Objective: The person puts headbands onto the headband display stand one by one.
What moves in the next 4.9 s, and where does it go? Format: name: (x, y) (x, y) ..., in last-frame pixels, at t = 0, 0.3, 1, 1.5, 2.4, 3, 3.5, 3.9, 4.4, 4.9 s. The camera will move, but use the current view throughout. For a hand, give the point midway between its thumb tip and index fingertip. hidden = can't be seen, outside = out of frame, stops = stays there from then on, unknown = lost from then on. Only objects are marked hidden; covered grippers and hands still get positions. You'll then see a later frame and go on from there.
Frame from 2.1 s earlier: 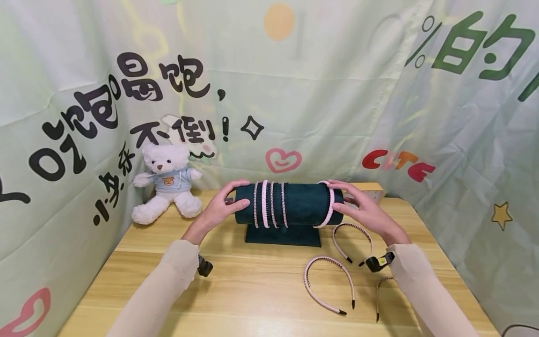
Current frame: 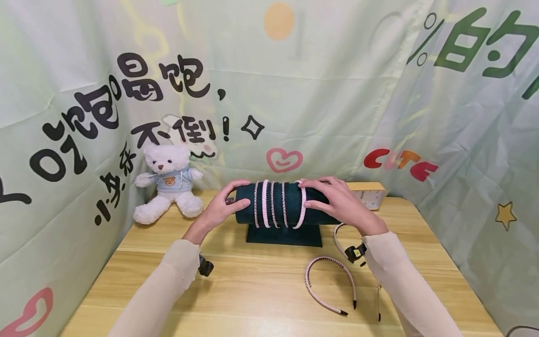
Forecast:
thin brownish toothed headband: (379, 301) (379, 301) (379, 301) (379, 301) (379, 301) (402, 302) (407, 303) (410, 298) (413, 291) (413, 281)
right hand: (307, 197) (307, 196) (351, 196) (385, 220) (412, 273) (413, 285) (416, 282) (424, 276) (434, 272) (438, 267)

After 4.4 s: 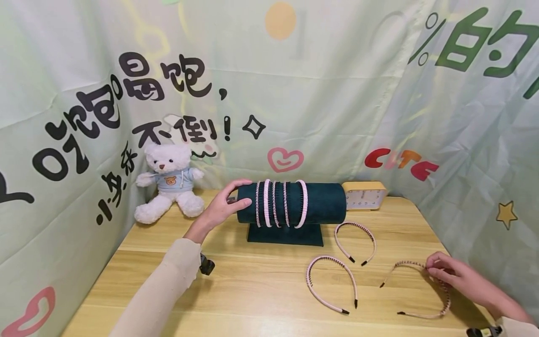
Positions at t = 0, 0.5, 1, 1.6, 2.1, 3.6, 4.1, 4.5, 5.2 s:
thin brownish toothed headband: (419, 288) (417, 278) (418, 267) (418, 255) (417, 234) (351, 203) (347, 203) (345, 203) (342, 203)
right hand: (435, 271) (439, 266) (441, 253) (438, 241) (429, 224) (359, 194) (351, 193) stops

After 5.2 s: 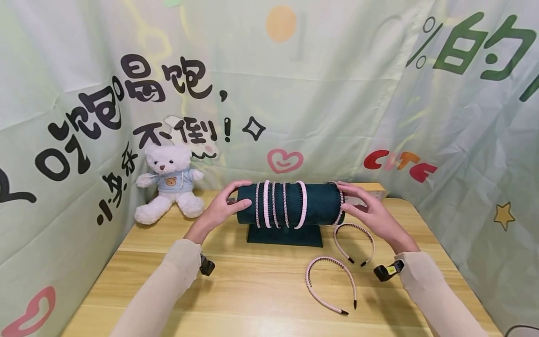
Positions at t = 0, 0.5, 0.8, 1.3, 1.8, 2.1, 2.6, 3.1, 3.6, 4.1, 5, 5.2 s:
thin brownish toothed headband: (341, 204) (334, 204) (328, 204) (322, 204) (317, 203) stops
right hand: (346, 196) (338, 196) (332, 197) (325, 196) (320, 197) (317, 196) (318, 195) (342, 190) (355, 212) (345, 236) (326, 268) (325, 268)

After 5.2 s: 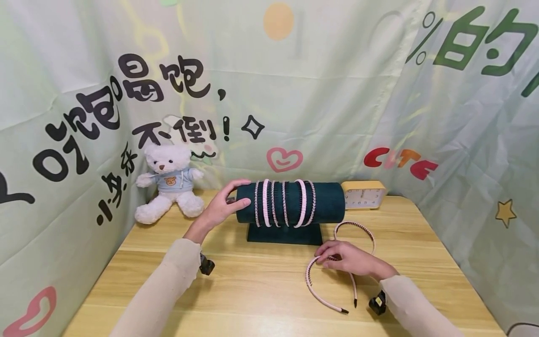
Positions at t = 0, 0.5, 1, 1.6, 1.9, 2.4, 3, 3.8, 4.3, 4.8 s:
pink toothed headband: (330, 282) (327, 288) (330, 288) (329, 285) (330, 285) (336, 281) (345, 265) (362, 244) (363, 220) (353, 208)
right hand: (325, 267) (330, 267) (338, 265) (343, 267) (346, 267) (353, 264) (364, 253) (380, 231) (377, 213) (362, 198)

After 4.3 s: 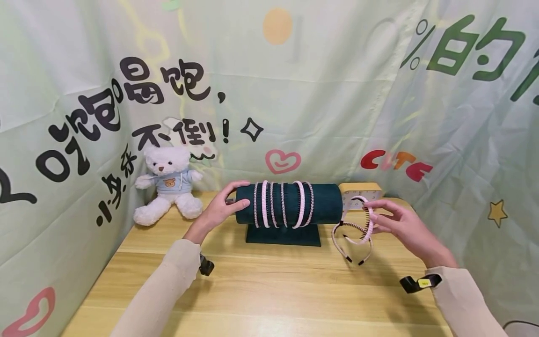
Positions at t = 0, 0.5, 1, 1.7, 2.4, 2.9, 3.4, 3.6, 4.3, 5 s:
pink toothed headband: (360, 220) (351, 208) (344, 204) (341, 204) (337, 204) (333, 204) (327, 203) (325, 204) (319, 204) (318, 204)
right hand: (373, 213) (359, 199) (349, 189) (346, 188) (342, 195) (338, 195) (332, 195) (329, 196) (323, 195) (321, 196)

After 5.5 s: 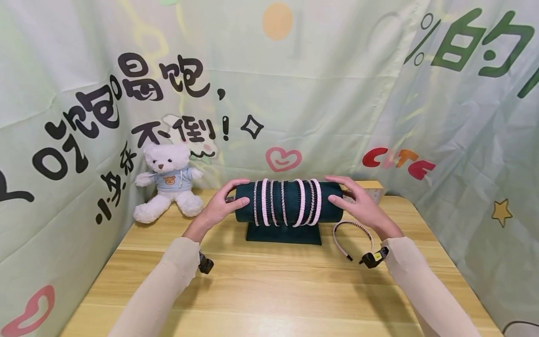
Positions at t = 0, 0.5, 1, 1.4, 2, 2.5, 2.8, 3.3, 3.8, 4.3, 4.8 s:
pale pink toothed headband: (353, 242) (353, 242) (353, 242) (353, 242) (353, 242) (353, 240) (354, 240) (358, 245) (362, 247) (364, 245) (364, 242)
right hand: (333, 188) (357, 193) (365, 207) (368, 214) (364, 224) (361, 228) (363, 226) (371, 231) (375, 234) (381, 236) (385, 237)

